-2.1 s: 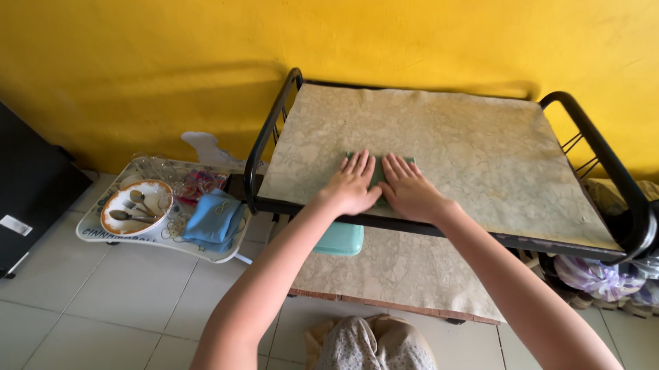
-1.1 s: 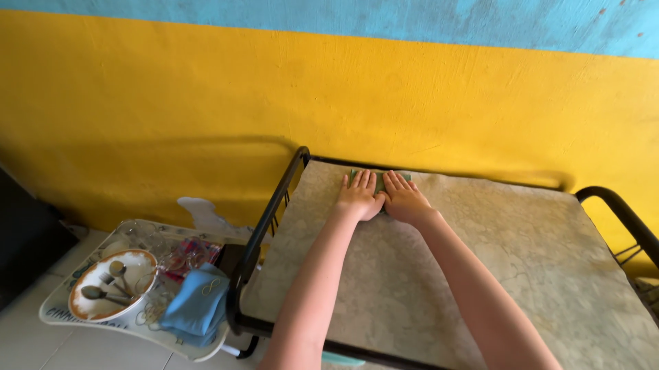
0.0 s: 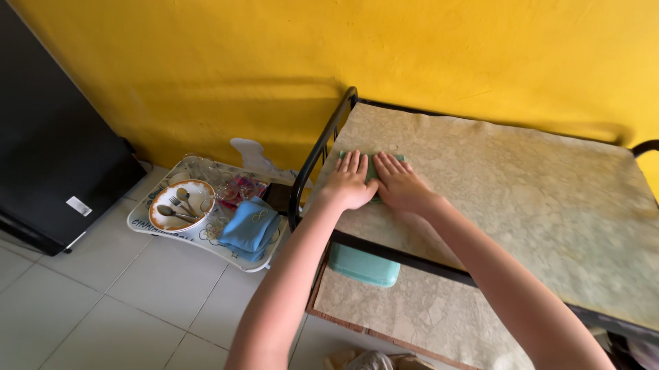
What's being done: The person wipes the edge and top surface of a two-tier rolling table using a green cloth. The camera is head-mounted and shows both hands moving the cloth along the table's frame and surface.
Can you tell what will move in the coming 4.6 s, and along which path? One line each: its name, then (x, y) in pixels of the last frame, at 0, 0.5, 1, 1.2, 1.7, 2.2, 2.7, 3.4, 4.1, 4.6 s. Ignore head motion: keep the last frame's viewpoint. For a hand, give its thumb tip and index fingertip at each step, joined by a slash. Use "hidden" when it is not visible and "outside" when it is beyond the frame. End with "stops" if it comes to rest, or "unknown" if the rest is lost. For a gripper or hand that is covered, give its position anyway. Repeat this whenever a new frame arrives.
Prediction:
green cloth: (372, 174) (378, 134) (377, 122) (374, 146) (408, 215) (517, 251) (581, 260) (382, 213) (337, 204) (329, 185)
left hand: (376, 182)/(365, 159) (379, 135)/(372, 119) (380, 130)/(370, 114) (377, 151)/(366, 133) (411, 233)/(405, 200) (522, 270)/(514, 231) (584, 280)/(579, 243) (389, 232)/(381, 197) (301, 179)/(303, 163) (298, 181)/(305, 167)
right hand: (374, 185)/(375, 158) (377, 138)/(381, 123) (378, 132)/(381, 117) (374, 152)/(376, 134) (410, 227)/(411, 197) (521, 263)/(525, 231) (577, 270)/(586, 239) (389, 225)/(384, 195) (343, 186)/(342, 173) (316, 179)/(315, 163)

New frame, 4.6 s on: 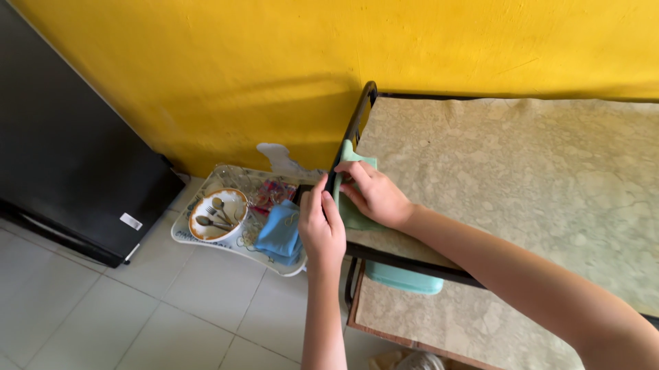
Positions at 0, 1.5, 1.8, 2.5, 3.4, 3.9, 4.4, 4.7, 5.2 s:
green cloth: (354, 190) (358, 180) (359, 171) (356, 173) (360, 150) (360, 147) (359, 158) (359, 151) (357, 164)
right hand: (340, 186)/(337, 169) (345, 171)/(346, 170) (351, 150)/(354, 145) (346, 162)/(350, 159) (356, 143)/(345, 136) (356, 142)/(346, 138) (353, 147)/(339, 148) (356, 143)/(354, 116) (356, 144)/(349, 133)

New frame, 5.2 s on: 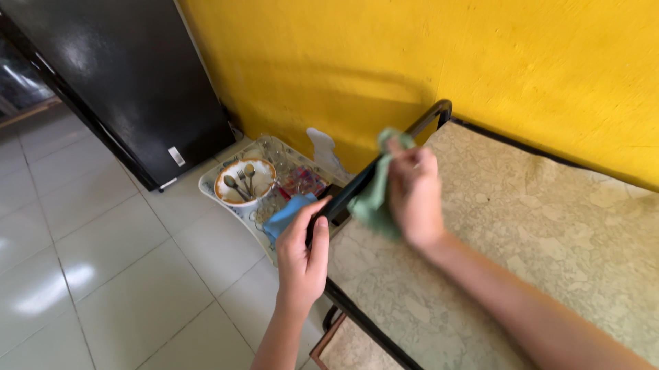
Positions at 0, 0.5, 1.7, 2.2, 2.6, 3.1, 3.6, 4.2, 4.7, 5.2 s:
green cloth: (383, 190) (393, 180) (351, 181) (372, 178) (396, 174) (380, 186) (385, 182) (395, 169) (397, 170) (387, 170)
left hand: (319, 222)/(331, 206) (319, 222)/(332, 205) (306, 232)/(318, 222) (321, 216)/(325, 206) (356, 195)/(347, 187) (351, 201)/(343, 197) (343, 207)/(341, 195) stops
right hand: (392, 166)/(389, 151) (403, 168)/(415, 138) (341, 214)/(328, 191) (366, 182)/(368, 185) (403, 158)/(411, 139) (378, 184)/(377, 165) (395, 170)/(400, 159) (404, 162)/(409, 129) (407, 164)/(416, 138) (395, 168)/(394, 138)

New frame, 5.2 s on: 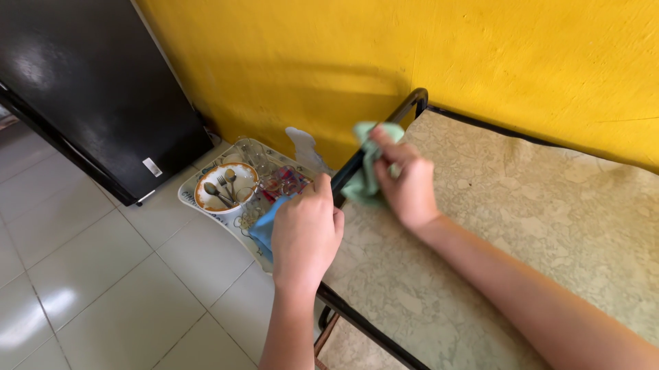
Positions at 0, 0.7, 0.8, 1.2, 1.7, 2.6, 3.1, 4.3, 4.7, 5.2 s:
green cloth: (369, 164) (381, 161) (377, 160) (379, 164) (401, 148) (616, 368) outside (568, 358) (587, 266) (612, 198)
left hand: (324, 209)/(323, 196) (325, 208)/(324, 193) (324, 209)/(323, 192) (323, 206)/(322, 192) (330, 211)/(325, 196) (354, 255)/(344, 204) outside/(562, 351) outside/(568, 317) (600, 291)/(591, 241) (624, 212)/(616, 177)
right hand: (376, 162)/(373, 132) (388, 166)/(388, 134) (385, 165)/(383, 135) (372, 175)/(364, 152) (410, 148)/(408, 131) outside outside outside/(598, 328) (597, 281)/(621, 244) (614, 203)/(638, 180)

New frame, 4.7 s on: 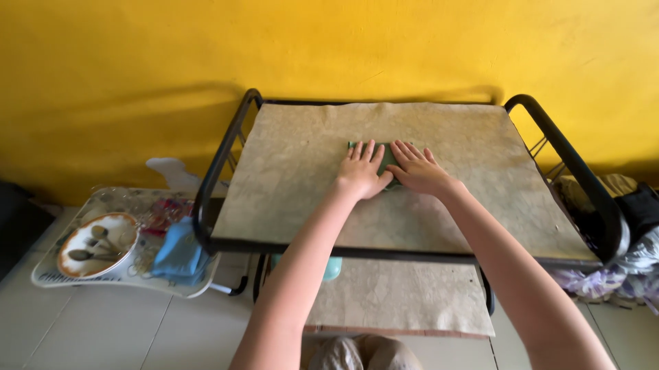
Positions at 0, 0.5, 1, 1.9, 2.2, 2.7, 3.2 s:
green cloth: (384, 163) (387, 124) (391, 138) (438, 203) (440, 163) (442, 128) (456, 157)
left hand: (389, 171)/(381, 149) (390, 128)/(384, 112) (389, 140)/(388, 125) (436, 214)/(432, 185) (440, 169)/(434, 148) (442, 130)/(436, 115) (457, 164)/(449, 144)
right hand: (386, 167)/(392, 145) (386, 126)/(393, 110) (391, 141)/(398, 124) (436, 214)/(444, 185) (445, 161)/(450, 145) (442, 126)/(448, 112) (457, 160)/(463, 141)

